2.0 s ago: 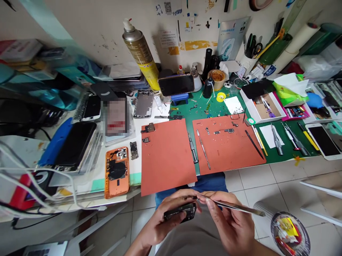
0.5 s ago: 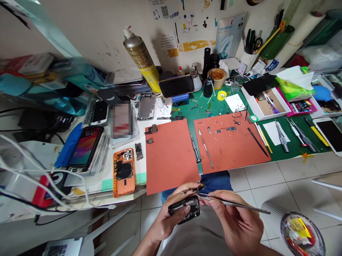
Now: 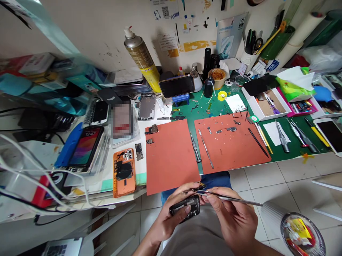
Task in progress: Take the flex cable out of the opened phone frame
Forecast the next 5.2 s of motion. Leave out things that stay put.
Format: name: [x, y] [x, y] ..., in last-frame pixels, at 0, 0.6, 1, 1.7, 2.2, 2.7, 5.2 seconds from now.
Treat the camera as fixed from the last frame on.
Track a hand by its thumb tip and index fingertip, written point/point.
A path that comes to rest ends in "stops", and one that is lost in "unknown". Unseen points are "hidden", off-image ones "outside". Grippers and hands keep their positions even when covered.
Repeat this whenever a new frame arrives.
long metal tweezers: [230, 198] [221, 188] [221, 187] [240, 203] [235, 199] [229, 192] [251, 124]
left hand: [189, 208]/[196, 193] [187, 210]/[193, 195] [187, 210]/[193, 195] [191, 210]/[199, 195] [192, 211]/[199, 196] [192, 211]/[203, 204] unknown
right hand: [210, 196]/[209, 195] [212, 187]/[210, 188] [212, 186]/[210, 188] [220, 199]/[217, 198] [216, 196]/[214, 194] [218, 191]/[215, 193] [247, 120]/[247, 123]

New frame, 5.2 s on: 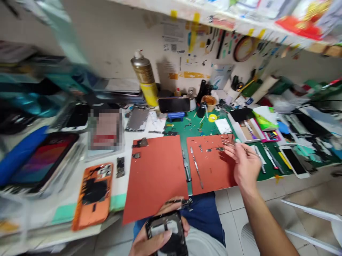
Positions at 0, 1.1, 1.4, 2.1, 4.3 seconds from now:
opened dark phone frame: hidden [166, 243] [167, 242] [168, 248] [172, 179]
long metal tweezers: [238, 147] [217, 223] [216, 222] [212, 214] [225, 205]
black flex cable: hidden [178, 219] [179, 218] [181, 217] [204, 212]
right hand: [235, 144]/[235, 145] [201, 223]/[200, 222] [199, 220]/[197, 219] [199, 212]/[199, 214] [207, 212]/[203, 206]

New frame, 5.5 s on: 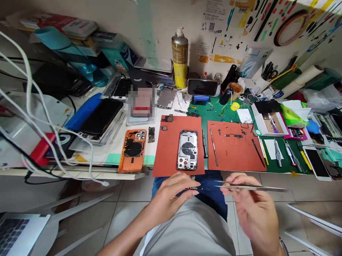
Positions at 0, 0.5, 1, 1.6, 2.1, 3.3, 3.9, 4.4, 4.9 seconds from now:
long metal tweezers: [250, 187] [231, 196] [233, 198] [228, 191] [231, 193] [228, 192] [238, 202] [243, 208] [242, 203]
black flex cable: [194, 188] [194, 194] [196, 192] [195, 189] [196, 190] [196, 187] [197, 188] [204, 191] [206, 190]
left hand: [196, 192]/[202, 187] [195, 197]/[201, 193] [196, 197]/[202, 193] [196, 194]/[201, 192] [197, 194]/[201, 192] [199, 192]/[201, 191] [200, 191]/[204, 189] [202, 194]/[208, 191] [200, 194]/[208, 192]
right hand: [243, 186]/[234, 185] [216, 193]/[214, 190] [214, 192]/[210, 190] [212, 187]/[209, 187] [214, 189]/[212, 189] [212, 189]/[210, 186] [225, 196]/[225, 195] [223, 202]/[228, 199] [221, 197]/[222, 196]

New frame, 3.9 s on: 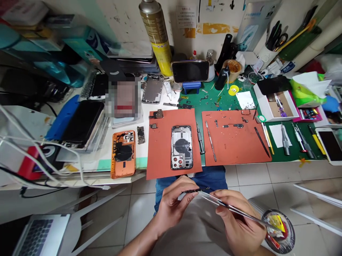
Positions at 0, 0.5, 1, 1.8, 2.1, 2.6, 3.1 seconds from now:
long metal tweezers: [235, 211] [242, 216] [240, 210] [237, 196] [237, 201] [230, 192] [234, 192]
black flex cable: [192, 191] [198, 195] [201, 194] [202, 191] stops
right hand: [220, 203]/[219, 202] [219, 207]/[223, 207] [217, 202]/[217, 204] [222, 195]/[221, 195] [219, 196]/[217, 198] [217, 191]/[217, 192] [220, 191]/[219, 191]

